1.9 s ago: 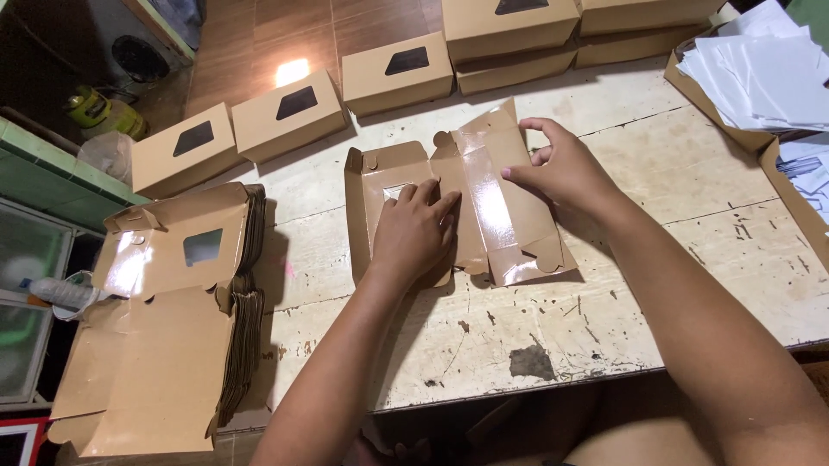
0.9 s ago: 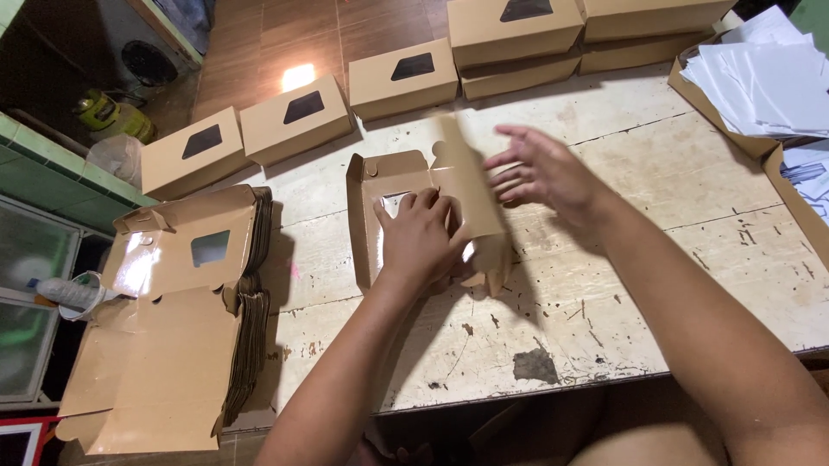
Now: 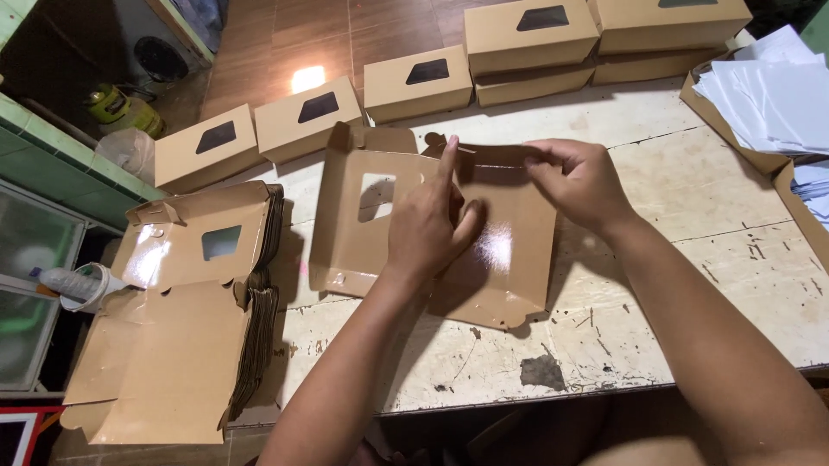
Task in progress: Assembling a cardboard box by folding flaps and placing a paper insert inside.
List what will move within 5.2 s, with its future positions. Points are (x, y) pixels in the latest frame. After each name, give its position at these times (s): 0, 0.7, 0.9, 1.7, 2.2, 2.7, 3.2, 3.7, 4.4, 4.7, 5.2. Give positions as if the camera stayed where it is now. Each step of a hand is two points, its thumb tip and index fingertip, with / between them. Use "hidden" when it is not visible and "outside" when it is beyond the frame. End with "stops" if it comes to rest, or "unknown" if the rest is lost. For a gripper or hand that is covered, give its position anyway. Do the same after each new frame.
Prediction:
brown cardboard box with window lid: (434, 227) (418, 222) (418, 216) (421, 206) (421, 205) (414, 213) (407, 217) (426, 205) (463, 192) (437, 196) (430, 189)
left hand: (474, 208)/(454, 139) (470, 194)/(473, 190) (473, 196)/(475, 196) (496, 212)/(502, 212) (495, 214)/(500, 214) (486, 208)/(493, 206) (483, 205)/(488, 195) (491, 214)/(495, 193) (490, 248)/(492, 247) (473, 228)/(473, 230) (470, 211)/(470, 215)
right hand: (529, 163)/(512, 148) (536, 184)/(510, 174) (533, 190)/(510, 192) (506, 216)/(515, 218) (506, 218)/(516, 220) (497, 202)/(493, 202) (496, 213)/(509, 207) (529, 172)/(525, 156) (562, 138)/(556, 128) (520, 180)/(522, 193) (503, 220)/(528, 216)

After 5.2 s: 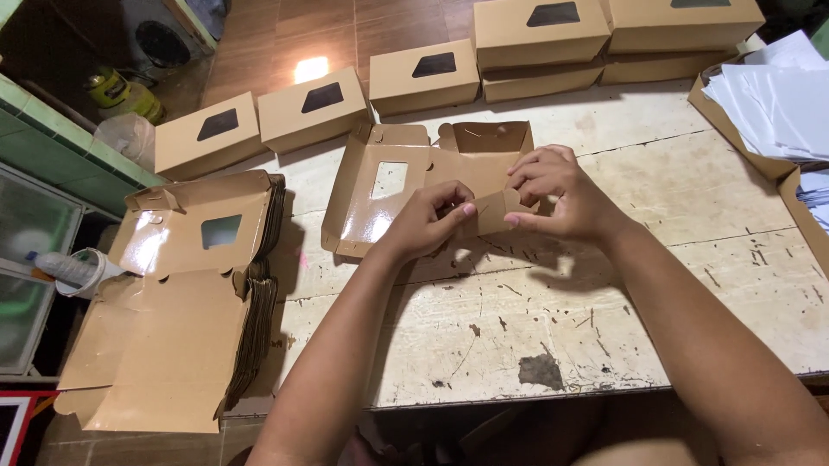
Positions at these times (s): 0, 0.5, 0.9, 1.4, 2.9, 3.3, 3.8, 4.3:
brown cardboard box with window lid: (434, 184) (428, 182) (426, 184) (425, 185) (443, 128) (421, 107) (533, 130) (555, 190)
left hand: (473, 207)/(473, 211) (468, 198)/(478, 197) (480, 209)/(489, 209) (481, 208)/(489, 211) (520, 279)/(519, 273) (415, 183)/(406, 153) (464, 188)/(478, 147) (480, 193)/(490, 160)
right hand: (506, 217)/(531, 214) (505, 198)/(520, 208) (495, 223)/(518, 218) (498, 209)/(511, 196) (509, 187)/(524, 185) (497, 195)/(514, 194) (484, 223)/(484, 210) (499, 210)/(488, 198)

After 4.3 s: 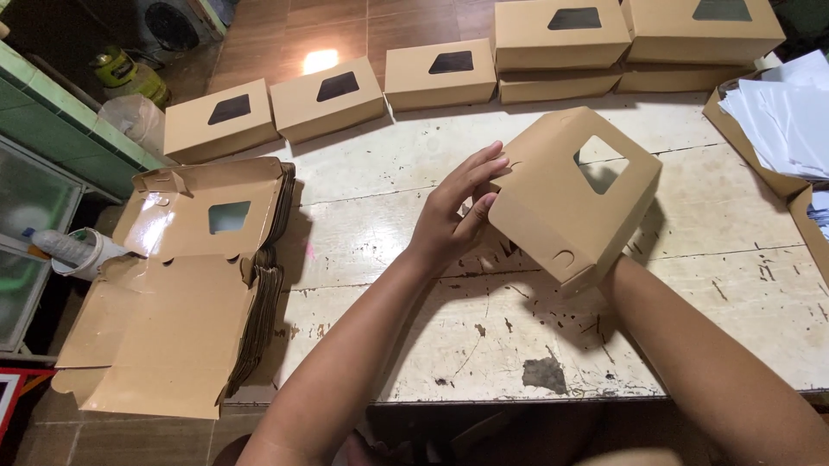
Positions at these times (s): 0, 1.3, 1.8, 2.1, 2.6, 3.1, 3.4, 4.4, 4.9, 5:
brown cardboard box with window lid: (570, 197) (571, 196) (568, 185) (560, 177) (497, 137) (457, 134) (470, 139) (454, 145) stops
left hand: (495, 196)/(507, 163) (487, 191)/(491, 155) (486, 190)/(487, 163) (493, 195)/(488, 175) (427, 157)/(453, 161) (386, 148)/(396, 151) (396, 139)/(391, 123) (482, 201)/(477, 187) (491, 202)/(485, 192) (491, 201)/(486, 193)
right hand: (512, 214)/(501, 201) (583, 223)/(550, 215) (558, 175)/(507, 169) (548, 181)/(497, 172) (465, 268)/(461, 220) (605, 133)/(590, 124) (552, 156)/(544, 146) (511, 196)/(502, 164) (510, 195)/(516, 159) (509, 194)/(515, 157)

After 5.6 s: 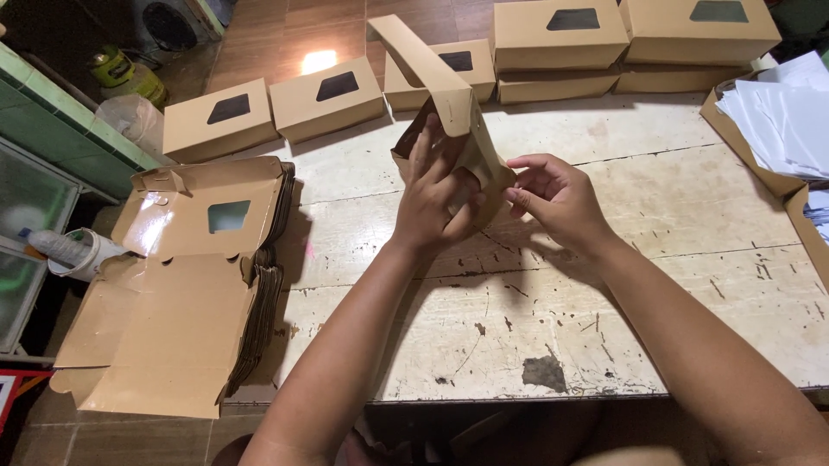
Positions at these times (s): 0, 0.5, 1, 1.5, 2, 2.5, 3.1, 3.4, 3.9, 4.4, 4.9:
brown cardboard box with window lid: (453, 140) (467, 136) (473, 136) (490, 161) (470, 176) (450, 173) (446, 177) (444, 180) (442, 181) (429, 193) (486, 178)
left hand: (486, 194)/(475, 191) (500, 210)/(486, 209) (490, 212)/(483, 210) (510, 235)/(501, 223) (494, 191)/(491, 196) (503, 200)/(500, 203) (505, 199)/(504, 197) (505, 198)/(503, 201) (504, 189)/(490, 211) (489, 204)/(488, 215) (482, 203)/(504, 188)
right hand: (504, 195)/(508, 163) (497, 210)/(511, 171) (506, 217)/(518, 182) (503, 220)/(516, 173) (522, 197)/(531, 194) (514, 194)/(527, 194) (513, 189)/(527, 196) (515, 189)/(523, 192) (510, 195)/(518, 194) (498, 213)/(514, 206) (560, 163)/(588, 154)

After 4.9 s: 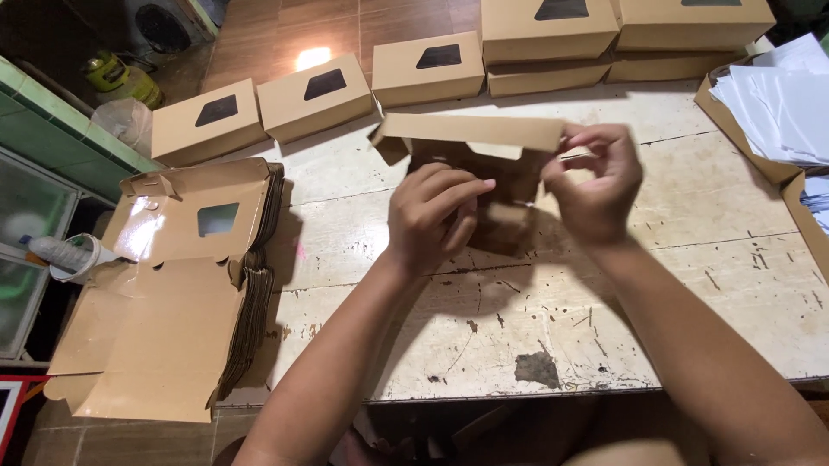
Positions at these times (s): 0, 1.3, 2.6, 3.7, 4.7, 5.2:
brown cardboard box with window lid: (473, 175) (559, 171) (553, 178) (496, 155) (485, 149) (488, 172)
left hand: (469, 200)/(490, 185) (472, 180)/(471, 170) (484, 191)/(485, 179) (456, 169)/(397, 116) (439, 165)/(395, 116) (438, 174)/(399, 127)
right hand: (549, 157)/(576, 148) (495, 183)/(501, 192) (491, 187)/(492, 183) (467, 267)/(462, 207) (478, 230)/(481, 194) (816, 130)/(825, 107)

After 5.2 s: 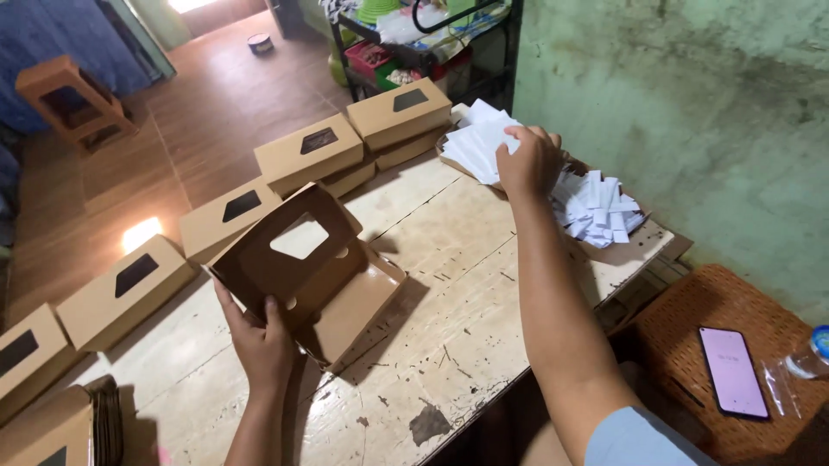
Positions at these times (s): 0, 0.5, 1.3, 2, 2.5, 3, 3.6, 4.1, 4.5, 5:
brown cardboard box with window lid: (315, 274) (317, 275) (304, 268) (310, 279) (312, 280) (307, 280) (310, 281) (313, 278) (319, 271) (327, 262)
white paper sheet: (490, 142) (493, 143) (302, 315) (329, 326) (343, 317) stops
small white paper strip: hidden hidden hidden hidden hidden hidden (538, 157) (320, 303) (330, 317) (330, 317)
left hand: (271, 299)/(215, 278) (273, 297)/(217, 274) (256, 291)/(206, 266) (262, 292)/(220, 266) (265, 294)/(228, 263) (265, 295)/(232, 263) (265, 293)/(230, 261) (268, 298)/(220, 266) (269, 291)/(239, 270) (264, 291)/(256, 266)
right hand: (507, 149)/(503, 135) (518, 155)/(508, 162) (340, 288)/(328, 290) (345, 297)/(341, 289) (555, 176)/(549, 162) (567, 180)/(548, 166) (532, 157)/(527, 150) (329, 303)/(333, 302) (364, 248)/(375, 241) (380, 244)/(391, 259)

